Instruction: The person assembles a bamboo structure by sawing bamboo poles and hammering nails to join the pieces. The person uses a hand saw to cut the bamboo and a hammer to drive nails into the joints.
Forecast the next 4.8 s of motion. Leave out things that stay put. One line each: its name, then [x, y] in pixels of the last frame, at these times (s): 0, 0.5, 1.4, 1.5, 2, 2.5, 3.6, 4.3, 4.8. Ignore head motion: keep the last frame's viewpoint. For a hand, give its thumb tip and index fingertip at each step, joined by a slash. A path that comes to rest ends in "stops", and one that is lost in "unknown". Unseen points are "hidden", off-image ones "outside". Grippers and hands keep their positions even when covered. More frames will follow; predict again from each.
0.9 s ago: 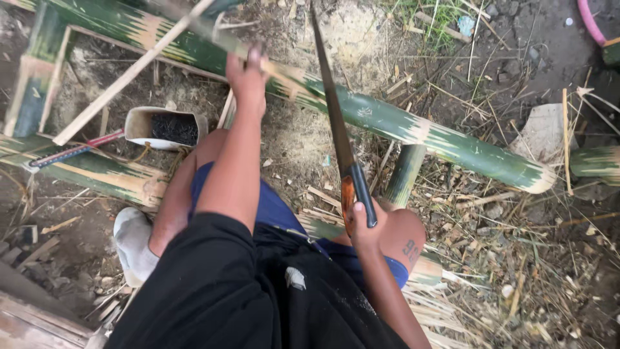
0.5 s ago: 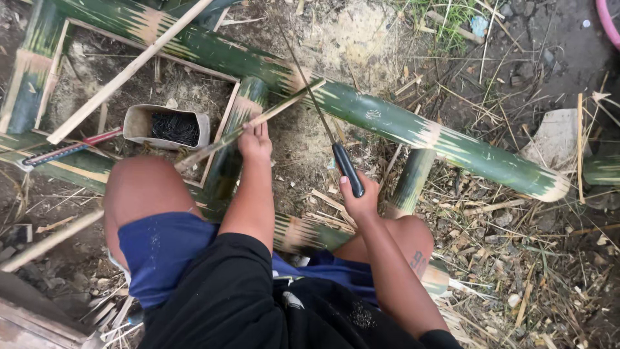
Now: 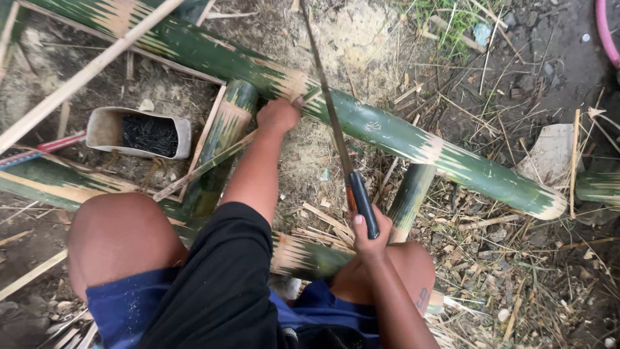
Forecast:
hand saw with black and orange handle: [337, 131] [320, 122] [326, 136] [326, 137] [330, 137] [338, 118] [335, 140] [306, 73] [313, 114]
thin green-backed bamboo strip: [165, 193] [195, 171] [216, 151] [216, 155] [217, 152] [219, 150] [190, 176] [191, 171] [182, 180]
right hand: [356, 213]/[355, 214] [347, 192]/[349, 195] [352, 197]/[350, 198] [356, 197]/[351, 196] [363, 201]/[361, 208] [360, 194]/[354, 199] [364, 221]/[368, 221] [334, 137]/[333, 142] [345, 192]/[340, 195]

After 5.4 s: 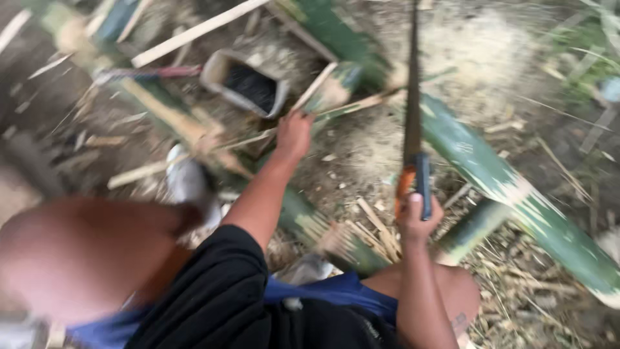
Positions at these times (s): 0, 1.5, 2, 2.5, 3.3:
hand saw with black and orange handle: [414, 111] [411, 129] [422, 125] [422, 125] [417, 135]
thin green-backed bamboo strip: [271, 133] [289, 121] [294, 120] [291, 121] [300, 115]
left hand: [310, 120]/[307, 115] [342, 84]/[343, 84] [368, 76]/[365, 87] [383, 72]/[373, 94] [405, 75]/[378, 101]
right hand: [414, 196]/[412, 198] [419, 202]/[417, 204] [429, 196]/[420, 197] [427, 195]/[421, 197] [433, 219]/[429, 222]

